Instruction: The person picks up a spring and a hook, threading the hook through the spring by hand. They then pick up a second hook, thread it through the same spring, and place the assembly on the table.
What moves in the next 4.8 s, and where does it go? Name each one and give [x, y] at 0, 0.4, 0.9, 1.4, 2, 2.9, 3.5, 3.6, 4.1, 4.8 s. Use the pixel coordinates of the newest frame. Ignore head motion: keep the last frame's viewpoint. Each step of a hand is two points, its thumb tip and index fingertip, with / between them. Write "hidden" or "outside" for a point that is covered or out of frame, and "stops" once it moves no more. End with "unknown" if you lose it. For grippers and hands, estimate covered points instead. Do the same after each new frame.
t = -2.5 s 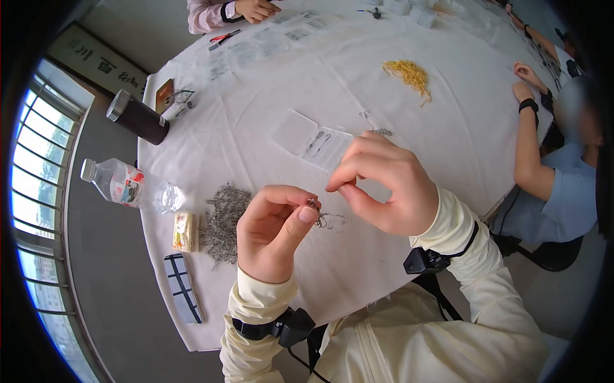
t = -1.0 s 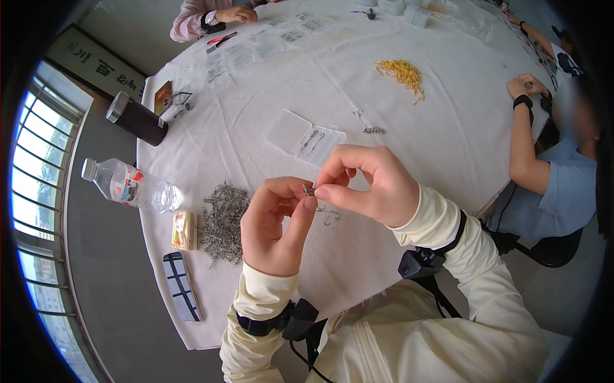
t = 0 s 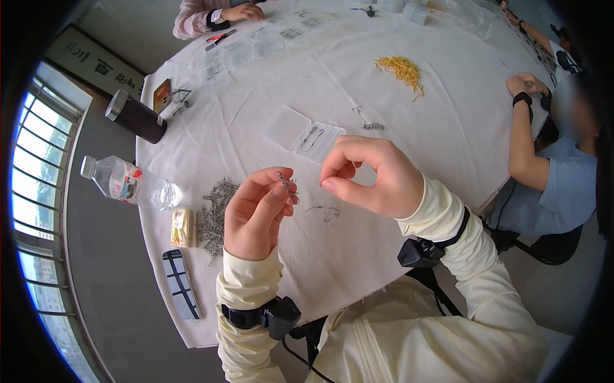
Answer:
metal spring with fishing hooks: [288, 186] [291, 187] [303, 188] [299, 189] [298, 192] [296, 190] [298, 191] [298, 191] [293, 176] [305, 185]
left hand: [277, 189]/[284, 172] [280, 191]/[278, 175] [294, 196]/[284, 179] [285, 197]/[278, 184] [295, 204]/[277, 193] [294, 200]/[276, 192] [290, 199]/[277, 191] [291, 198]/[278, 191] [286, 184]/[268, 176] [282, 179]/[271, 176]
right hand: [333, 184]/[332, 183] [332, 189]/[330, 184] [325, 201]/[331, 189] [330, 195]/[331, 187] [331, 194]/[331, 183] [331, 197]/[331, 193] [329, 199]/[329, 192] [328, 197]/[328, 190] [330, 178]/[323, 187] [358, 196]/[358, 178]

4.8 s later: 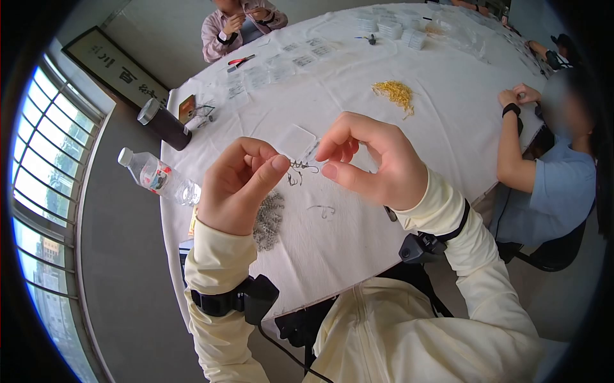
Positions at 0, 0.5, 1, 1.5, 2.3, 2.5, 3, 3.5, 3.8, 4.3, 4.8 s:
metal spring with fishing hooks: [297, 168] [300, 159] [302, 149] [316, 140] [322, 135] [319, 135] [324, 135] [325, 137] [320, 132] [312, 141] [317, 138]
left hand: [283, 161]/[276, 161] [286, 152]/[284, 157] [288, 140]/[289, 148] [304, 139]/[295, 138] [314, 142]/[309, 137] [311, 139]/[309, 135] [318, 143]/[313, 138] [313, 143]/[316, 131] [312, 141]/[312, 132] [314, 151]/[306, 129] [309, 150]/[303, 135]
right hand: [330, 173]/[330, 162] [319, 157]/[322, 146] [316, 142]/[317, 138] [332, 141]/[328, 133] [341, 135]/[335, 126] [331, 140]/[322, 131] [331, 138]/[319, 139] [334, 133]/[327, 142] [337, 129]/[333, 132] [337, 139]/[330, 132] [332, 142]/[333, 134]

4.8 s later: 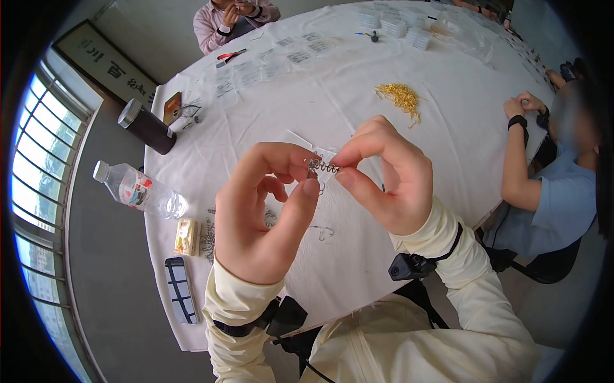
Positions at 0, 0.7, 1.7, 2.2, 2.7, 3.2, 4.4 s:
metal spring with fishing hooks: [323, 168] [330, 159] [332, 172] [328, 162] [323, 176] [330, 161] [332, 156]
left hand: [312, 185]/[305, 164] [298, 178]/[301, 172] [299, 180]/[302, 172] [295, 179]/[301, 169] [298, 178]/[294, 153] [284, 173]/[283, 151] [297, 173]/[293, 163]
right hand: [341, 171]/[344, 164] [352, 163]/[346, 155] [355, 163]/[339, 155] [353, 151]/[329, 154] [343, 160]/[324, 171] [351, 145]/[330, 164] [356, 137]/[337, 160]

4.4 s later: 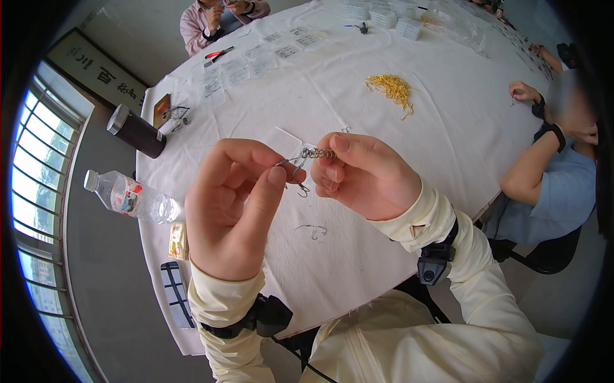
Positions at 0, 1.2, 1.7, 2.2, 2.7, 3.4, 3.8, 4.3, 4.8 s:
metal spring with fishing hooks: [316, 154] [309, 161] [315, 165] [309, 163] [309, 166] [280, 215] [274, 213] [280, 218] [287, 213]
left hand: [278, 175]/[274, 165] [293, 181]/[284, 161] [282, 187]/[278, 168] [291, 187]/[287, 181] [299, 177]/[285, 169] [271, 216]/[267, 213] [266, 215]/[264, 211] [273, 222]/[273, 217] [268, 220]/[266, 213]
right hand: [342, 133]/[322, 158] [336, 147]/[317, 160] [336, 154]/[317, 157] [333, 158]/[319, 154] [332, 173]/[331, 156] [329, 161]/[322, 158] [317, 161]/[315, 157] [293, 226]/[285, 211] [298, 215]/[293, 213]

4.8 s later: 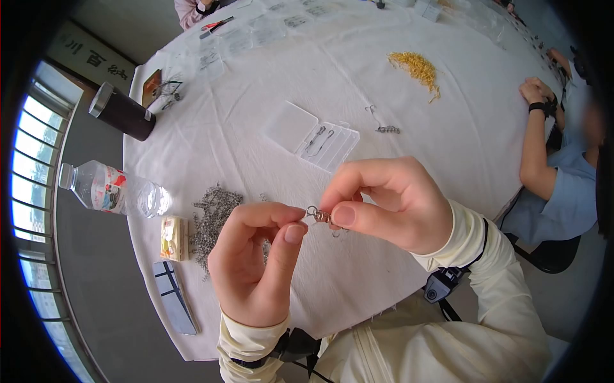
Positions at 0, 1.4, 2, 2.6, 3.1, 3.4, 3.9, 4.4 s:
metal spring with fishing hooks: [320, 216] [320, 230] [321, 231] [326, 233] [325, 236] [322, 231] [320, 221] [315, 218]
left hand: [295, 227]/[291, 216] [321, 241]/[307, 230] [325, 242]/[307, 232] [320, 241]/[305, 227] [313, 232]/[305, 223] [313, 228]/[300, 218] [311, 217]/[299, 210] [304, 218]/[290, 210]
right hand: [336, 219]/[326, 216] [337, 228]/[326, 216] [338, 235]/[333, 225] [337, 226]/[331, 222] [334, 217]/[325, 221] [335, 215]/[328, 217] [337, 216]/[336, 205] [318, 244]/[331, 227]

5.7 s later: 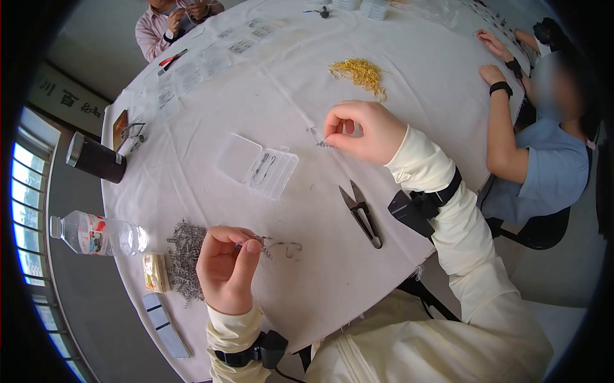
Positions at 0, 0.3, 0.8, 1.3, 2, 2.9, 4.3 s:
metal spring with fishing hooks: [264, 246] [273, 236] [298, 217] stops
metal spring with fishing hooks: [324, 144] [326, 149] [323, 162] [320, 153] [315, 150] [307, 148] [292, 163]
left hand: [252, 243]/[244, 240] [267, 241]/[257, 234] [331, 197]/[310, 168] [311, 170]/[306, 160] [311, 169]/[310, 167] [305, 173]/[299, 169] [268, 179]/[268, 161]
right hand: [331, 141]/[335, 136] [331, 134]/[329, 136] [332, 149]/[326, 146] [334, 148]/[330, 144] [331, 156]/[335, 145] [320, 153]/[329, 143] [301, 188]/[307, 159]

